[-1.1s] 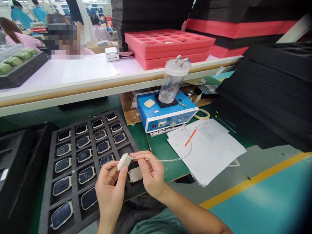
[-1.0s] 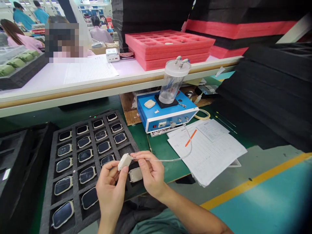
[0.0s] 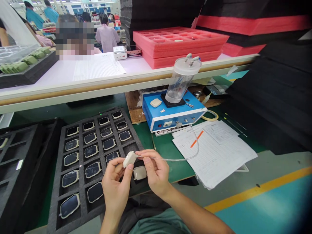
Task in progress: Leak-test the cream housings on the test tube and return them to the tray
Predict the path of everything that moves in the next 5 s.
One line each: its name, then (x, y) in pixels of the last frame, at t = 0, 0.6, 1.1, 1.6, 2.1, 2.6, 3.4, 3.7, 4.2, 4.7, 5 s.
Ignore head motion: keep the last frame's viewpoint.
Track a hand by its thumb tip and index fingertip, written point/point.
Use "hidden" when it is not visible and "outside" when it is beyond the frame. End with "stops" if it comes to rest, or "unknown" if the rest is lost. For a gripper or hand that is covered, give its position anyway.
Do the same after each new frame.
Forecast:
cream watch housing: (130, 159) (130, 159) (130, 159) (136, 154) stops
cream watch housing: (124, 136) (124, 136) (124, 136) (124, 136) (129, 138) (123, 155) (127, 155) stops
clear flexible test tube: (188, 159) (189, 159) (188, 158) (197, 163) (198, 163) (185, 159) (183, 160) (183, 160) (185, 159) stops
left hand: (133, 163)/(125, 162) (133, 162)/(125, 161) (133, 163)/(125, 161) (133, 156)/(132, 152) (127, 138)/(130, 136) (126, 156)/(119, 150) (129, 159)/(123, 153) stops
right hand: (146, 157)/(140, 157) (146, 157)/(140, 156) (146, 157)/(140, 156) (154, 156)/(148, 155) (158, 152)/(151, 150) (145, 156)/(139, 154) (144, 158)/(139, 155) (145, 158)/(139, 155) (145, 157)/(139, 155) (144, 154)/(137, 153) (144, 154)/(137, 153)

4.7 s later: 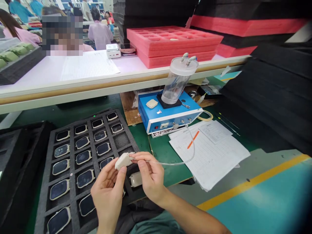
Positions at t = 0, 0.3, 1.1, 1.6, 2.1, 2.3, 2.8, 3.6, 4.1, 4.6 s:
cream watch housing: (123, 161) (123, 162) (122, 163) (122, 162) (123, 162) (123, 162) (123, 162) (125, 143) (120, 140) (120, 140)
cream watch housing: (117, 127) (117, 127) (117, 127) (117, 127) (117, 127) (117, 127) (117, 127) (117, 127) (118, 126) (112, 161)
left hand: (126, 165)/(119, 159) (126, 165)/(118, 159) (126, 166)/(119, 160) (126, 167)/(119, 160) (127, 166)/(120, 160) (127, 166)/(120, 159) (127, 167)/(120, 160) (127, 144)/(129, 137) (119, 130)/(121, 127) (119, 162)/(115, 152)

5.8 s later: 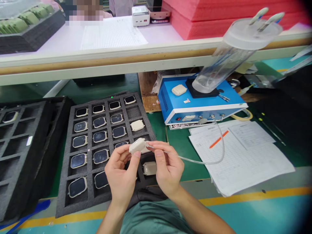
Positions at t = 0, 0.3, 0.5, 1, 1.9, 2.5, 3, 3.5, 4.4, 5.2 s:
cream watch housing: (137, 146) (138, 145) (138, 145) (140, 145) (138, 146) (138, 145) (138, 145) (136, 116) (133, 113) (133, 113)
cream watch housing: (130, 99) (130, 99) (130, 99) (130, 99) (130, 99) (130, 99) (130, 99) (130, 99) (134, 135) (135, 150)
clear flexible test tube: (210, 163) (211, 162) (212, 161) (215, 161) (214, 163) (214, 161) (215, 161) (221, 165) (220, 166) (208, 169)
left hand: (139, 150)/(133, 148) (140, 150)/(133, 147) (139, 150)/(132, 147) (139, 150)/(131, 145) (140, 151)/(133, 147) (140, 150)/(131, 146) (140, 149)/(132, 145) (132, 121)/(135, 112) (134, 133)/(133, 130) (139, 152)/(133, 146)

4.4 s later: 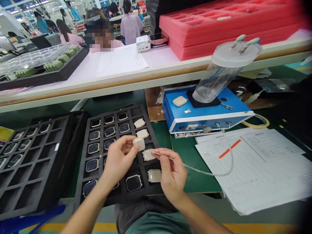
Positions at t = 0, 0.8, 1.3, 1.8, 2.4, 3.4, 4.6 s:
cream watch housing: (139, 144) (139, 157) (139, 157) stops
clear flexible test tube: (217, 175) (205, 177) (204, 175) (205, 174) (209, 171) (208, 173) (210, 172)
left hand: (139, 142)/(138, 139) (143, 159)/(138, 153) (143, 158)/(138, 153) (145, 159)/(139, 154) (144, 157)/(136, 152) (145, 159)/(138, 153) (141, 158)/(135, 147)

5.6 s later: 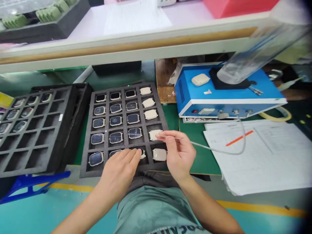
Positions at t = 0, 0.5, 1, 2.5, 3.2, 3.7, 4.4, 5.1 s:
cream watch housing: (139, 155) (146, 135) (144, 134) (144, 133) (144, 133) (144, 133) (144, 133) (142, 155)
clear flexible test tube: (227, 153) (222, 154) (219, 152) (219, 150) (223, 149) (223, 149) (223, 149) (224, 155)
left hand: (138, 161)/(145, 155) (147, 136)/(142, 131) (147, 136)/(138, 135) (148, 137)/(138, 134) (148, 136)/(138, 134) (149, 136)/(138, 134) (149, 136)/(138, 134) (135, 153)/(137, 143)
right hand: (169, 136)/(164, 135) (164, 140)/(158, 138) (163, 140)/(158, 138) (162, 138)/(156, 135) (162, 137)/(156, 134) (162, 137)/(156, 135) (162, 137)/(156, 134) (165, 139)/(160, 138)

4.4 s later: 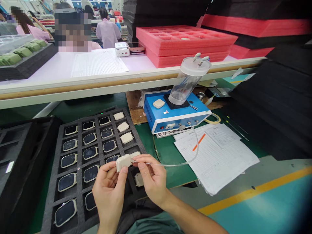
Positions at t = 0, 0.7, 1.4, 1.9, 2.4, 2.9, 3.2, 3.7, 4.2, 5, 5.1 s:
cream watch housing: (124, 162) (126, 188) stops
cream watch housing: (112, 160) (112, 160) (127, 166) stops
clear flexible test tube: (187, 163) (188, 170) (186, 167) (185, 167) (184, 167) (185, 162) stops
left hand: (128, 166)/(117, 165) (117, 189)/(118, 175) (125, 169)/(126, 164) (126, 169)/(127, 164) (126, 169)/(128, 164) (125, 168)/(125, 162) stops

